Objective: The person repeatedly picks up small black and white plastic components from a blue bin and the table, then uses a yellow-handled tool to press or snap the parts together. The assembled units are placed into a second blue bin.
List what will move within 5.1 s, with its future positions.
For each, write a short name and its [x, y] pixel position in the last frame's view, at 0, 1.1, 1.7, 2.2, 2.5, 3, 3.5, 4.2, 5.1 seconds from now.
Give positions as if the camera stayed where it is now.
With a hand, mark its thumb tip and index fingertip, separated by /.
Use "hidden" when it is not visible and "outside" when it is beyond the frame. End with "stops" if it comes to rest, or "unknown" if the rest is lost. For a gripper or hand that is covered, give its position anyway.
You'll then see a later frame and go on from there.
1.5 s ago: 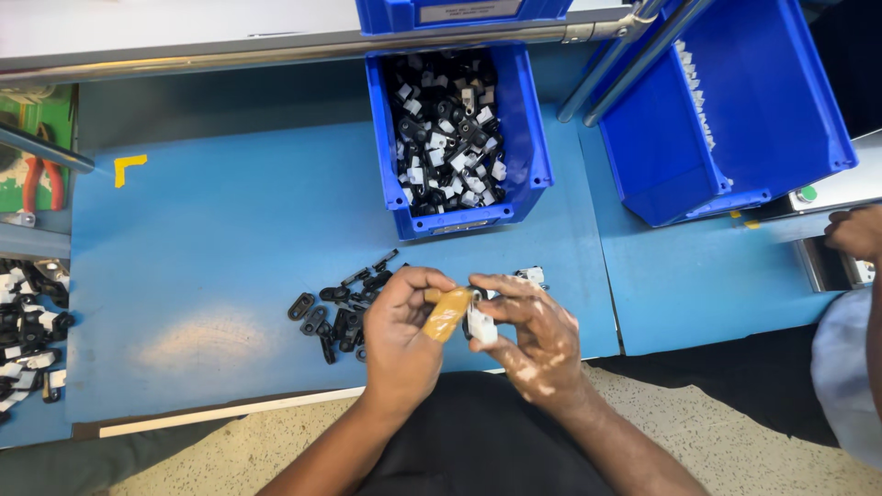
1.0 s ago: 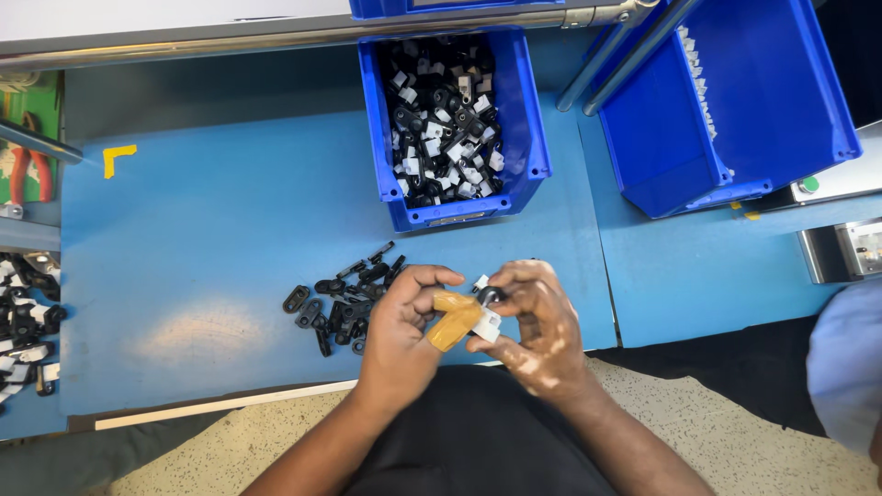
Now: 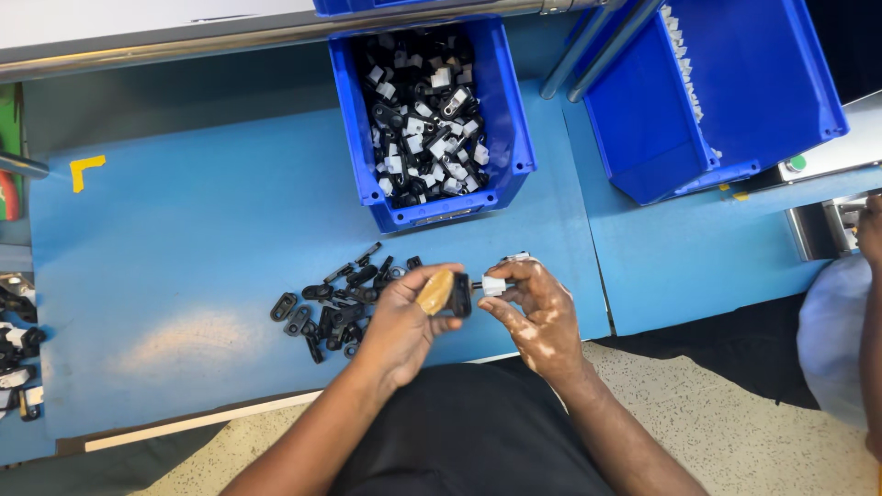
white plastic block with pin: [493, 285] [466, 317] [509, 332] [468, 326] [473, 328] [466, 337] hidden hidden hidden
black oval plastic piece: [460, 293] [456, 305] [470, 325] [462, 305] [471, 307] [456, 324] hidden hidden hidden
white plastic block with pin: hidden hidden hidden hidden hidden [522, 276] [527, 266] [471, 298] [474, 309]
black oval plastic piece: hidden hidden hidden hidden hidden hidden hidden [452, 293] [460, 312]
left hand: [444, 286]/[455, 274] [453, 322]/[440, 290] [456, 335]/[439, 310] [448, 297]/[441, 275] [442, 310]/[437, 291] [416, 292]/[421, 270] [438, 299]/[445, 283] [436, 303]/[451, 273] [459, 334]/[452, 302]
right hand: [484, 305]/[494, 275] [465, 335]/[477, 303] [471, 332]/[477, 322] [463, 332]/[477, 304] [465, 332]/[482, 309] [471, 348]/[466, 315] [521, 290]/[512, 270] [471, 309]/[469, 288] [477, 329]/[477, 295]

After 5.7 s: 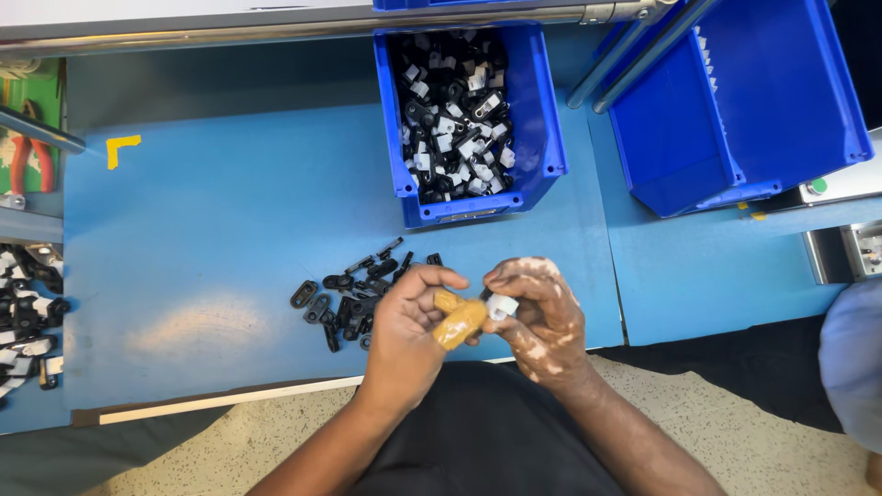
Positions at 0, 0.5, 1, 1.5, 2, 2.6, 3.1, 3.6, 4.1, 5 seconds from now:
white plastic block with pin: [502, 306] [509, 303] [490, 332] [489, 310] [449, 109] stops
white plastic block with pin: [534, 269] [534, 269] [534, 269] [534, 269] [534, 269] [481, 386] [478, 353] [476, 318] [493, 326] [487, 333]
black oval plastic piece: hidden hidden hidden [435, 262] [439, 283] [444, 307] [450, 333] [463, 304] [479, 322] [498, 297]
left hand: [472, 324]/[464, 289] [467, 313]/[457, 282] [472, 307]/[469, 285] [465, 301]/[466, 270] [435, 268]/[438, 252] [433, 298]/[441, 285] [451, 315]/[459, 307] [454, 327]/[445, 281] [463, 334]/[448, 311] [472, 307]/[464, 273]
right hand: [485, 327]/[502, 294] [485, 324]/[501, 293] [462, 345]/[509, 308] [469, 327]/[496, 277] [525, 279]/[541, 260] [485, 386]/[472, 362] [476, 326]/[465, 316] [466, 337]/[477, 298] [476, 352]/[488, 311] [470, 348]/[498, 314]

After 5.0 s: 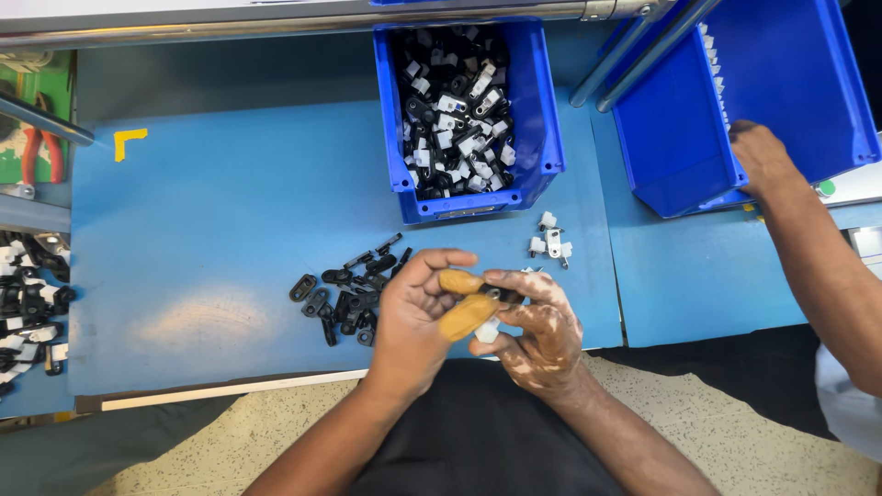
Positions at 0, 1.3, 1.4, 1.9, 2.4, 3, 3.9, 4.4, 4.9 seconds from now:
white plastic block with pin: [487, 331] [488, 77] stops
white plastic block with pin: hidden [520, 290] [519, 317] [502, 295] [496, 308] [498, 306] [481, 327] [488, 324] hidden
black oval plastic piece: hidden hidden [454, 273] [474, 308] [490, 317] [481, 313] [473, 308] [489, 296] hidden
left hand: [473, 305]/[465, 271] [445, 278]/[453, 270] [437, 277]/[457, 258] [467, 304]/[483, 289] [481, 324]/[476, 292] [470, 320]/[461, 286] [461, 291]/[454, 271] [473, 316]/[460, 278] [391, 256]/[395, 232]
right hand: [470, 346]/[498, 312] [528, 299]/[523, 288] [524, 315]/[513, 309] [512, 300]/[506, 283] [504, 315]/[503, 296] [492, 322]/[515, 291] [468, 336]/[493, 304] [457, 343]/[498, 307] [562, 209]/[568, 190]

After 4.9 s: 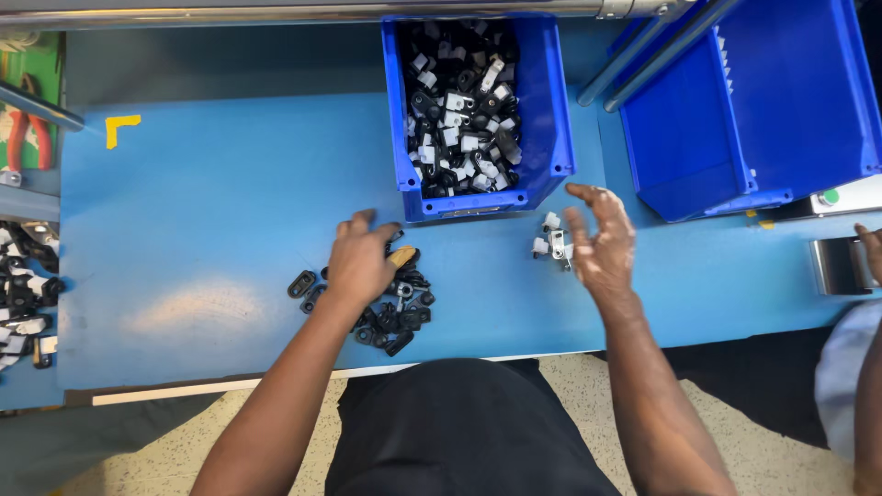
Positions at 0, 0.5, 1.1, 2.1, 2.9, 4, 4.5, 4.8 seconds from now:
white plastic block with pin: [540, 247] [492, 268] [478, 296] [490, 311] [514, 323] hidden hidden hidden
black oval plastic piece: hidden [434, 268] [456, 316] [469, 315] [485, 296] hidden hidden hidden
black oval plastic piece: hidden hidden hidden hidden hidden hidden [439, 248] [467, 297]
left hand: [389, 251]/[394, 227] [427, 292]/[438, 254] [441, 309]/[459, 289] [459, 318]/[453, 282] [475, 316]/[452, 286] [399, 274]/[401, 251] [411, 270]/[432, 247] [457, 299]/[459, 278]
right hand: [563, 207]/[570, 187] [486, 277]/[489, 260] [479, 306]/[479, 290] [482, 319]/[504, 293] [487, 320]/[500, 304] [487, 295]/[503, 264] [502, 294]/[494, 273] [492, 303]/[495, 277]

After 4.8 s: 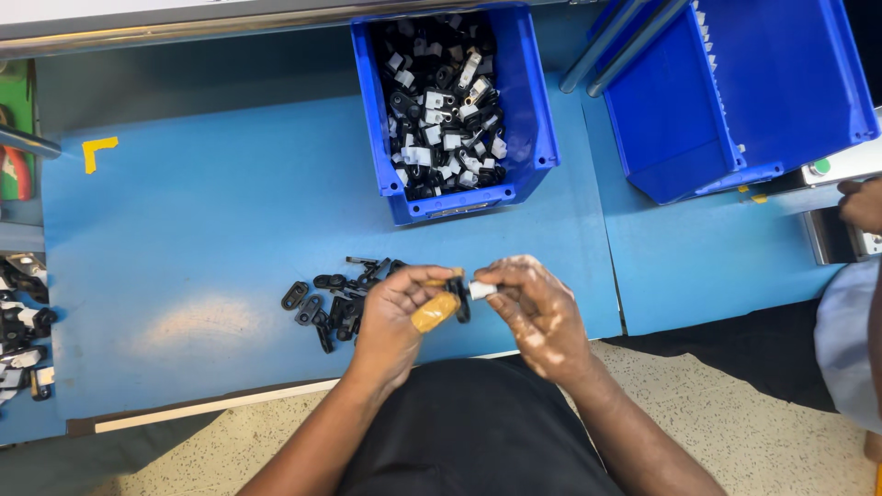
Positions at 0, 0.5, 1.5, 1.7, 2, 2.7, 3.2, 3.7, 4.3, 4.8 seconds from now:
white plastic block with pin: [482, 289] [478, 298] [469, 320] [481, 306] [497, 311] [482, 323] [476, 334] hidden hidden hidden
black oval plastic piece: [460, 298] [453, 332] [460, 301] [462, 312] [474, 319] [461, 302] [473, 309] hidden hidden hidden
black oval plastic piece: hidden hidden hidden hidden hidden hidden hidden hidden [429, 271] [449, 316]
left hand: [450, 300]/[450, 280] [448, 317]/[451, 302] [459, 322]/[440, 284] [443, 326]/[435, 291] [448, 322]/[440, 295] [449, 329]/[432, 286] [436, 320]/[438, 289] [375, 270]/[375, 247] [413, 284]/[407, 253] [447, 302]/[462, 298]
right hand: [485, 303]/[486, 277] [479, 320]/[470, 312] [465, 326]/[478, 303] [473, 324]/[495, 294] [475, 321]/[506, 292] [467, 346]/[479, 313] [454, 350]/[489, 308] [492, 280]/[507, 231] [499, 298]/[503, 274] [473, 310]/[465, 303]

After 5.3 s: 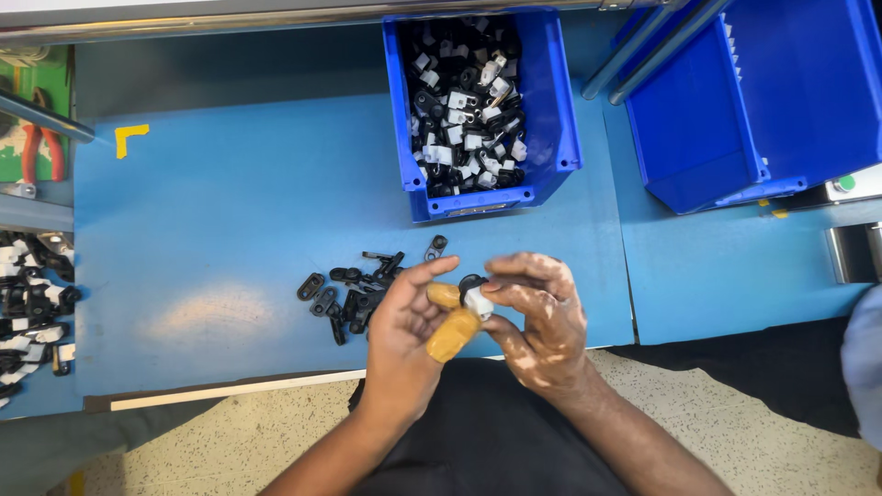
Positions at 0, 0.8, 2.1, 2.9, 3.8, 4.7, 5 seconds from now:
white plastic block with pin: [478, 303] [531, 303] hidden hidden hidden hidden hidden
black oval plastic piece: [471, 288] [495, 296] hidden hidden hidden hidden hidden
white plastic block with pin: [533, 274] [533, 274] [533, 274] [493, 294] [491, 317] [496, 331] [493, 344]
black oval plastic piece: hidden hidden [443, 268] [471, 313] [480, 295] [479, 292] [509, 312]
left hand: [472, 310]/[458, 258] [466, 315]/[451, 298] [445, 279]/[438, 252] [461, 296]/[475, 294] [478, 319]/[460, 273] [482, 312]/[464, 274] [486, 315]/[481, 282]
right hand: [476, 314]/[492, 288] [497, 307]/[512, 288] [535, 268]/[551, 240] [487, 311]/[494, 290] [476, 334]/[492, 303] [481, 347]/[494, 304] [466, 363]/[513, 319]

